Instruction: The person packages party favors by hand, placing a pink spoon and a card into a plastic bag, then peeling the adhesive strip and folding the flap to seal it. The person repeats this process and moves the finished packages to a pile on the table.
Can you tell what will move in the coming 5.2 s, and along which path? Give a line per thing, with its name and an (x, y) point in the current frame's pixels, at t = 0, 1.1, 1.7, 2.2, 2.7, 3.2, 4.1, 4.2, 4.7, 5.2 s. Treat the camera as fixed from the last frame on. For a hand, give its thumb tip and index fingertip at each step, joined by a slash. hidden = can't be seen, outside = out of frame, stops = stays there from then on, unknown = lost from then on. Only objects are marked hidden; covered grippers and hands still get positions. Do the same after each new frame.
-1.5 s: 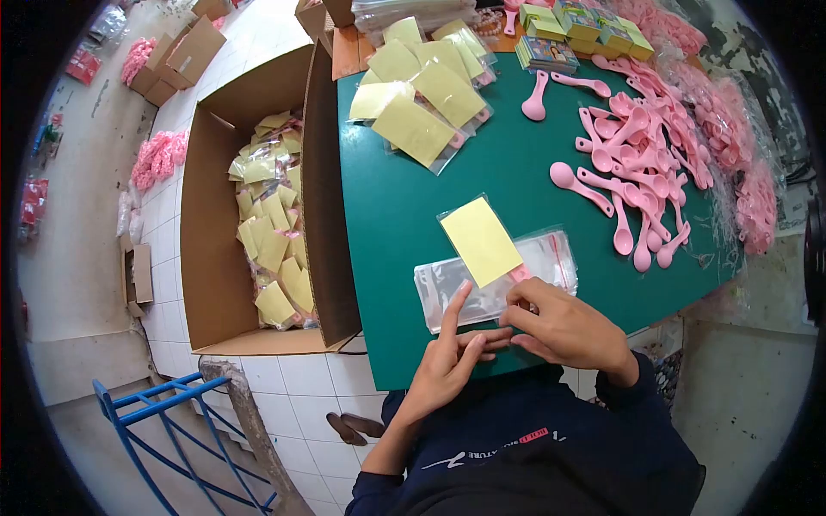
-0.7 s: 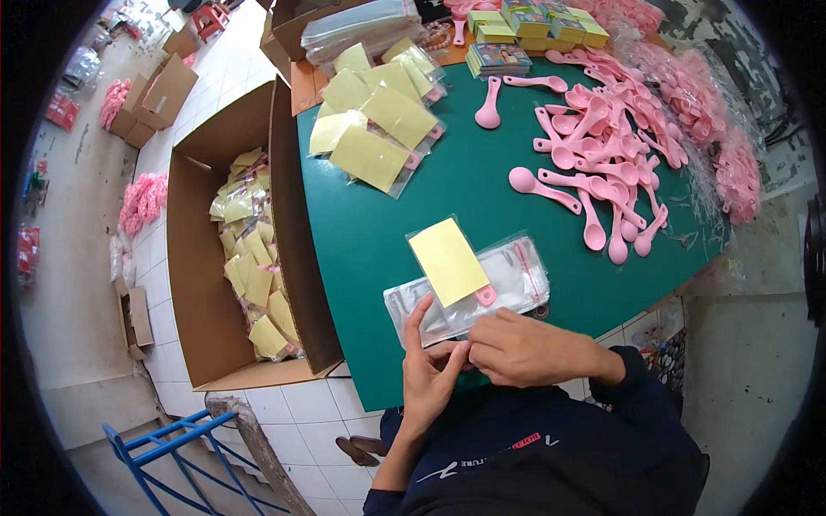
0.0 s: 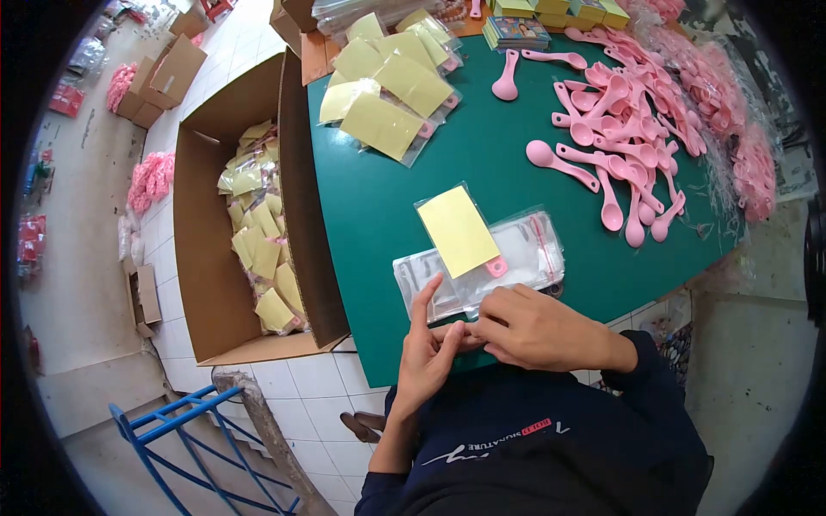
clear packet with yellow card and pink spoon: (462, 239) (463, 249) (472, 293) (469, 294) (429, 104) stops
pink plastic spoon: (560, 164) (560, 164) (560, 164) (560, 164) (561, 163) (561, 196) (556, 217) (548, 217) (474, 242) (448, 235)
clear plastic bag: hidden hidden hidden hidden hidden (492, 262) (488, 258) (485, 253) (483, 233) (449, 221)
picture card with yellow back: hidden hidden hidden hidden hidden hidden hidden hidden (512, 8) (505, 24)
left hand: (459, 323)/(433, 278) (462, 331)/(475, 320) (469, 359)/(463, 352) (459, 349)/(446, 332) (446, 187)/(415, 144) (506, 248)/(502, 225) (496, 232)/(487, 206) (498, 230)/(494, 199) (478, 212)/(501, 213) (444, 177)/(467, 172)
right hand: (493, 348)/(490, 331) (562, 295)/(568, 250) (512, 347)/(514, 339) (506, 332)/(509, 320) (556, 179)/(553, 143) (600, 196)/(598, 187) (602, 201)/(620, 184) (591, 200)/(612, 180) (524, 54)/(519, 58) (538, 18)/(543, 19)

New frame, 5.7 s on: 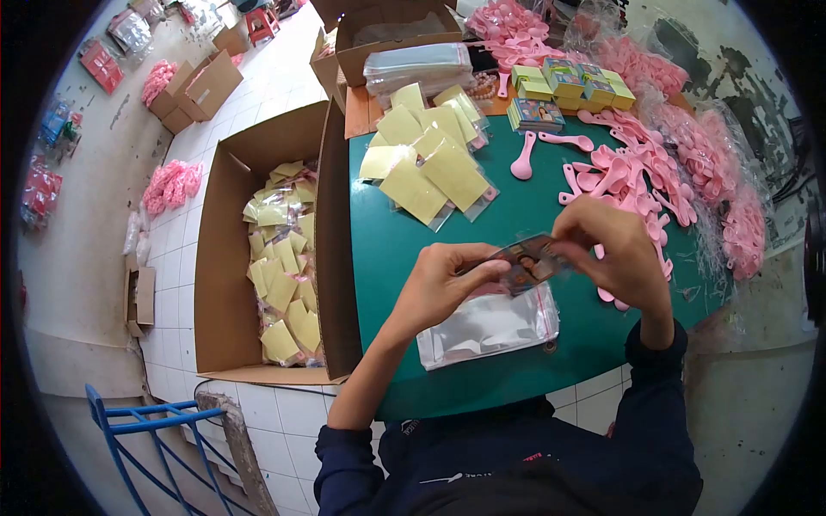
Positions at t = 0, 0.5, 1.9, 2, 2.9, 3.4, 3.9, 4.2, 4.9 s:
pink plastic spoon: (481, 286) (487, 301) (494, 328) (494, 328) (491, 328) (493, 334) (495, 344) (496, 346) hidden
clear plastic bag: (494, 279) (492, 294) (473, 314) (473, 314) (471, 315) (474, 319) (474, 323) (474, 326) (409, 148)
picture card with yellow back: (527, 263) (495, 292) (477, 307) (478, 306) (471, 305) (472, 310) (473, 318) (474, 320) (407, 145)
left hand: (504, 266)/(506, 255) (466, 321)/(465, 255) (476, 377)/(449, 334) (477, 376)/(453, 335) (468, 385)/(481, 374) (464, 368)/(464, 360) (466, 364)/(458, 356) (465, 365)/(459, 345) (486, 350)/(479, 299)
right hand: (557, 253)/(564, 237) (539, 290)/(540, 282) (493, 397)/(488, 385) (496, 398)/(495, 387) (513, 360)/(514, 336) (512, 356)/(512, 346) (508, 339)/(511, 338) (507, 343)/(503, 319) (536, 153)/(523, 143)

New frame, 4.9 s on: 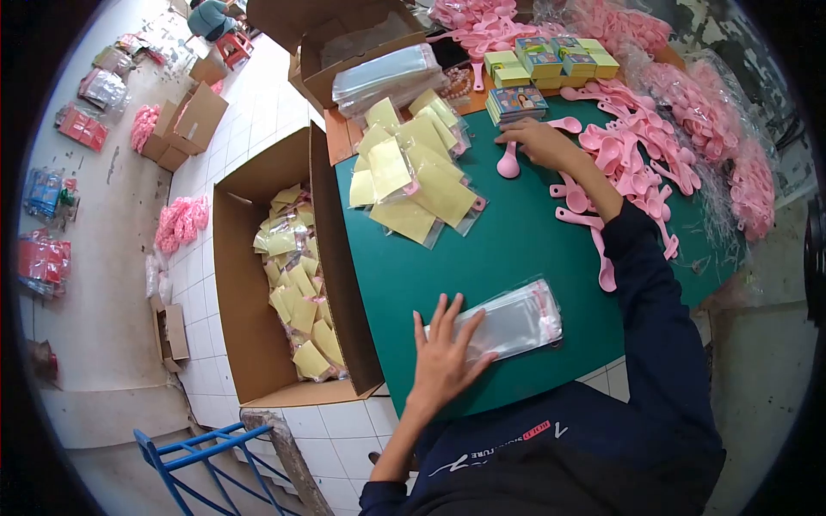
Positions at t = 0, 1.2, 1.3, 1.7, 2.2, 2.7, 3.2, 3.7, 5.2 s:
pink plastic spoon: (510, 155) (557, 286) (561, 277) (538, 288) (493, 302) (450, 313) (496, 345) (487, 348) (489, 322)
clear plastic bag: (497, 325) (499, 323) (494, 327) (495, 323) (482, 311) (465, 301) (497, 341) (494, 340) (470, 306)
picture card with yellow back: hidden hidden hidden (516, 102) (513, 98) (501, 180) (508, 340) (492, 338) (467, 301)
left hand: (491, 355)/(478, 311) (494, 300)/(484, 290) (490, 299)/(480, 285) (502, 299)/(504, 278) (476, 293)/(500, 290) (447, 274)/(468, 268) (504, 330)/(496, 275) (454, 352)/(433, 290) (470, 359)/(444, 311)
right hand: (520, 147)/(506, 139) (582, 274)/(582, 270) (586, 269)/(587, 260) (562, 271)/(580, 247) (521, 94)/(525, 96) (533, 169)/(529, 148) (527, 332)/(523, 314) (525, 332)/(538, 320) (499, 393)/(499, 382)

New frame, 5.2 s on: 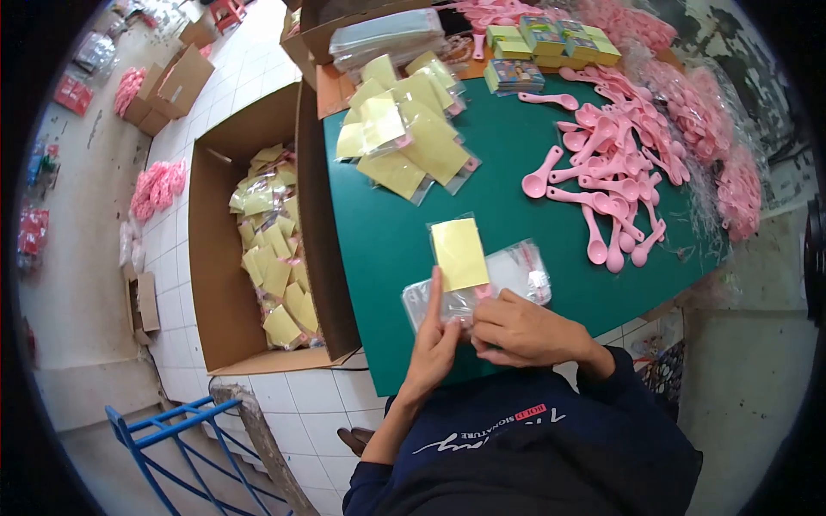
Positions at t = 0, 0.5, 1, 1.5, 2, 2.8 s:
pink plastic spoon: (479, 283) (482, 290) (485, 298) (489, 302) (487, 305) (432, 131)
clear plastic bag: (461, 262) (466, 264) (469, 277) (466, 275) (464, 279) (420, 106)
picture card with yellow back: (460, 254) (465, 252) (466, 268) (465, 271) (464, 275) (419, 102)
left hand: (457, 321)/(430, 269) (465, 320)/(484, 293) (457, 337)/(457, 319) (466, 328)/(459, 324) (462, 323)/(446, 294) (500, 264)/(492, 252)
right hand: (489, 357)/(490, 345) (667, 186)/(671, 165) (501, 323)/(504, 311) (498, 304)/(505, 301) (496, 303)/(490, 274) (586, 191)/(579, 183)

